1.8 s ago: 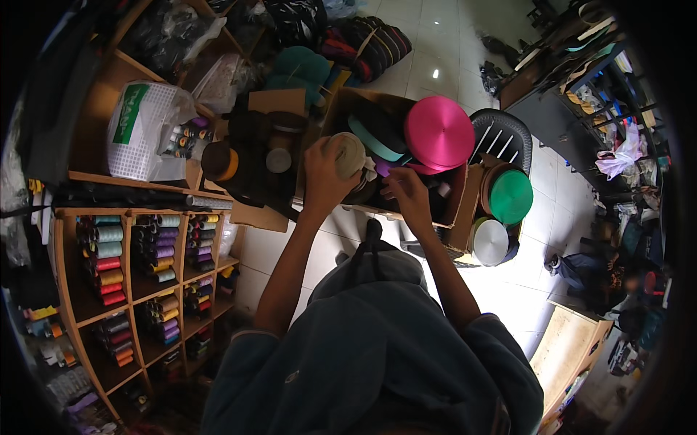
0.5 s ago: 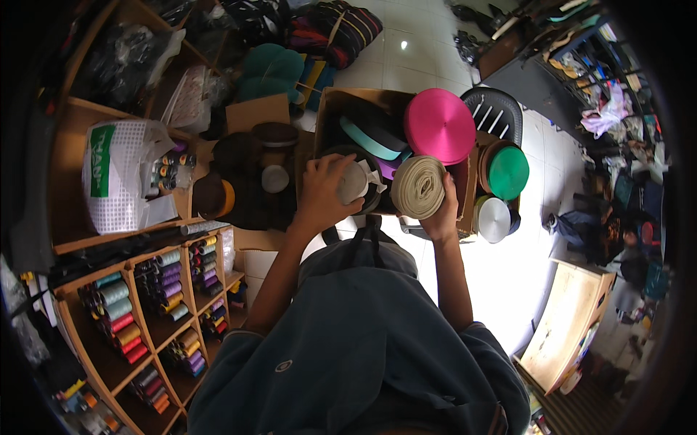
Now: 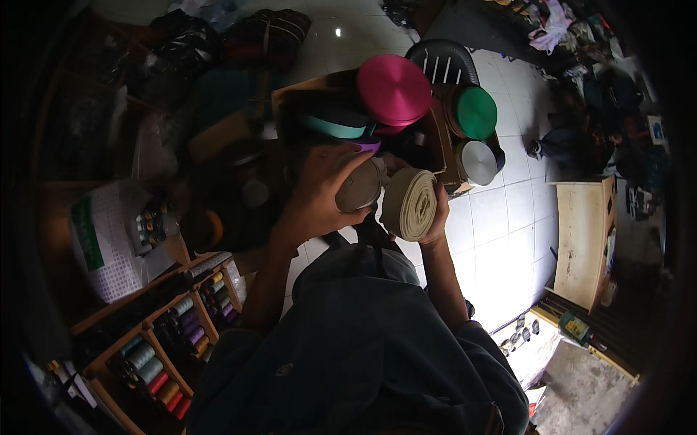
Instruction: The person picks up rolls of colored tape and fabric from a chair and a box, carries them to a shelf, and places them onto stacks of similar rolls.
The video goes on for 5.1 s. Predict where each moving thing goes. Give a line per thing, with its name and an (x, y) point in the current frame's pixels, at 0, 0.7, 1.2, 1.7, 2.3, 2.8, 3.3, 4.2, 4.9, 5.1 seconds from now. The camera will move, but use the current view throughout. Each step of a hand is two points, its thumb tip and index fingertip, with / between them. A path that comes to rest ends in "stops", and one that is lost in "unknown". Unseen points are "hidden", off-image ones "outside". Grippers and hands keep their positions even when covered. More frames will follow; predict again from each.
beige webbing roll: (411, 203) (498, 260) (547, 283) (568, 254) (582, 205) (594, 153) (584, 100) (569, 44) (551, 8) outside
small white webbing roll: (358, 185) (510, 259) (557, 262) (580, 229) (588, 190) (596, 141) (592, 83) (559, 35) outside hidden
left hand: (362, 208)/(370, 154) (483, 265)/(528, 247) (536, 265)/(562, 259) (562, 232)/(586, 228) (577, 192)/(589, 191) (588, 150)/(594, 138) (585, 94)/(589, 78) (556, 34)/(549, 30) outside unknown
right hand: (444, 180)/(400, 166) (521, 254)/(505, 239) (562, 283)/(550, 262) (581, 257)/(567, 233) (589, 207)/(583, 196) (601, 153)/(591, 145) (589, 98)/(581, 91) (572, 39)/(561, 34) (556, 6)/outside (559, 2)/outside

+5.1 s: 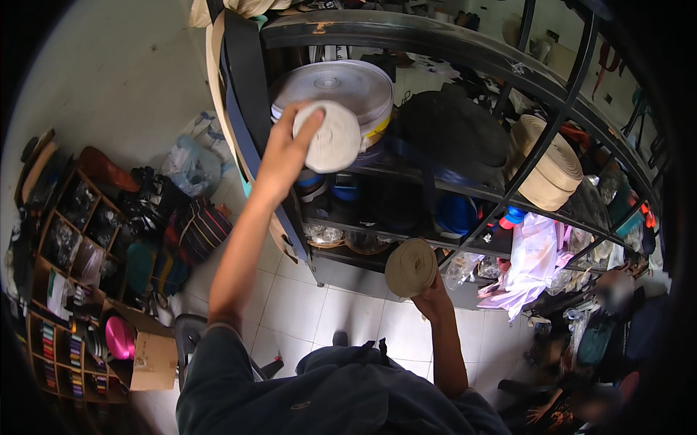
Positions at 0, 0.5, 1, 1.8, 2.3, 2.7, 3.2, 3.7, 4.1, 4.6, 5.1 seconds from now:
beige webbing roll: (411, 269) (402, 254) (385, 239) (408, 216) (388, 117) (377, 79) (364, 68) (367, 69) (375, 98) (316, 92) (342, 70)
small white webbing roll: (328, 136) (325, 76) (319, 72) (316, 69) (307, 64) stops
left hand: (322, 115)/(324, 113) (313, 56)/(315, 55) (314, 55)/(301, 56) (328, 74)/(309, 60) (374, 155)/(393, 88) (371, 102)/(380, 58) (375, 84)/(357, 49) (376, 89)/(361, 58) (378, 120)/(367, 86) (326, 113)/(307, 86) (350, 84)/(333, 62)
right hand: (424, 293)/(418, 248) (408, 288)/(409, 236) (388, 280)/(388, 210) (409, 260)/(411, 184) (386, 140)/(395, 102) (400, 101)/(413, 88) (414, 119)/(414, 107) (427, 129)/(430, 115) (421, 130)/(425, 113) (382, 125)/(386, 106) (379, 130)/(382, 114)

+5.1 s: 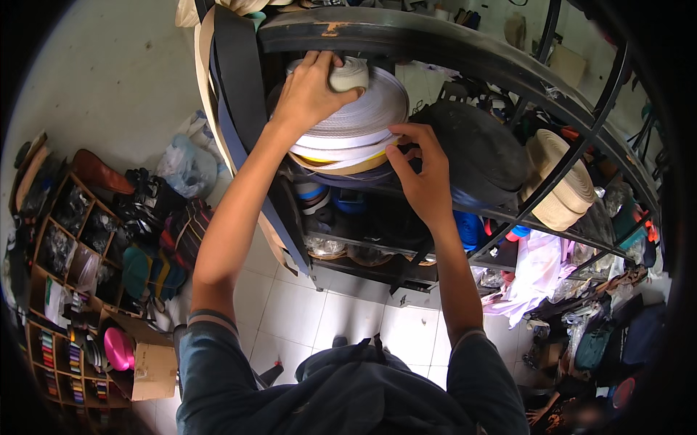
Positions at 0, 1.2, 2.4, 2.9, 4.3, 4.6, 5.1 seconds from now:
small white webbing roll: (296, 67) (312, 58) (339, 64) (339, 64) hidden hidden hidden
left hand: (356, 93)/(337, 67) (331, 56)/(319, 39) (355, 118)/(339, 81) (315, 305)/(311, 299) outside outside outside
right hand: (391, 150)/(394, 131) (359, 99)/(371, 79) (363, 155)/(367, 123) (366, 289)/(360, 278) outside outside outside

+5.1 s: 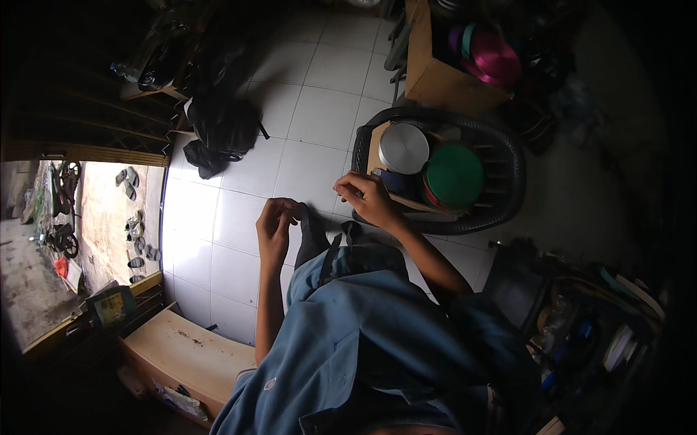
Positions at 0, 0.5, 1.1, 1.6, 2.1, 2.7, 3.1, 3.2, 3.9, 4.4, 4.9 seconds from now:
left hand: (289, 208)/(290, 206) (246, 111)/(249, 111) (298, 27)/(299, 26) outside outside outside outside outside outside outside outside
right hand: (339, 188)/(340, 189) (303, 114)/(301, 116) (343, 33)/(343, 34) outside outside outside outside outside outside outside outside/(354, 5)

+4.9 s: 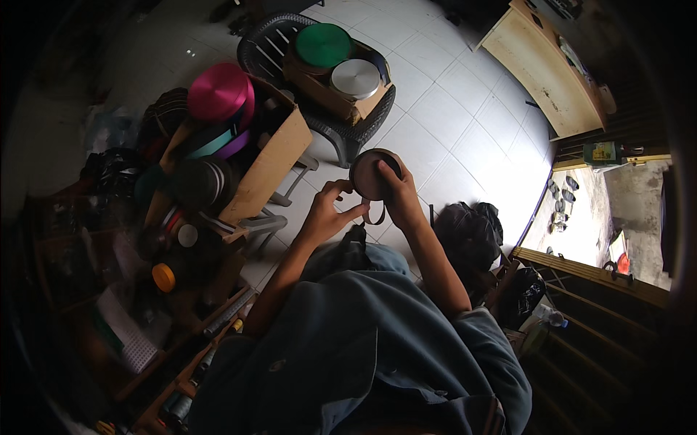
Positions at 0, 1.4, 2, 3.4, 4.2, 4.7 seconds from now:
dark brown webbing roll: (375, 174) (485, 96) (516, 67) outside outside outside
left hand: (367, 211)/(359, 189) (465, 109)/(462, 111) (507, 71)/(500, 73) outside outside outside
right hand: (381, 162)/(374, 157) (501, 100)/(491, 99) (522, 69)/(516, 70) outside outside outside

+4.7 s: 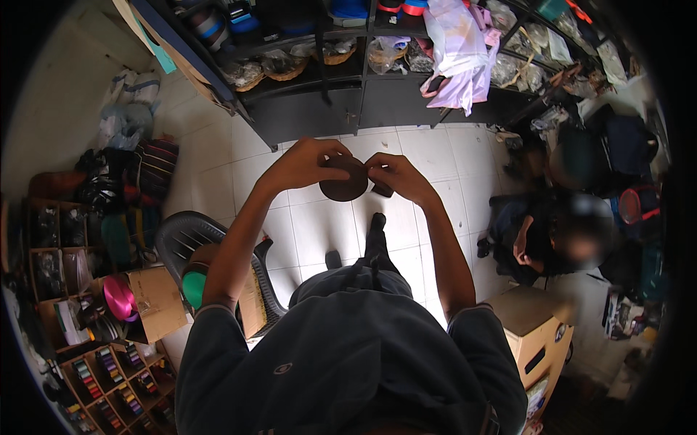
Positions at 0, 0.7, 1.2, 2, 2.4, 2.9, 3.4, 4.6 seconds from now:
dark brown webbing roll: (343, 178) (350, 66) (301, 29) outside outside outside outside outside
left hand: (346, 177)/(347, 157) (333, 79)/(323, 70) (299, 51)/(283, 52) outside outside outside outside (297, 254)/(291, 249)
right hand: (369, 173)/(366, 174) (364, 78)/(363, 86) (322, 51)/(324, 51) outside outside outside outside (311, 203)/(316, 197)

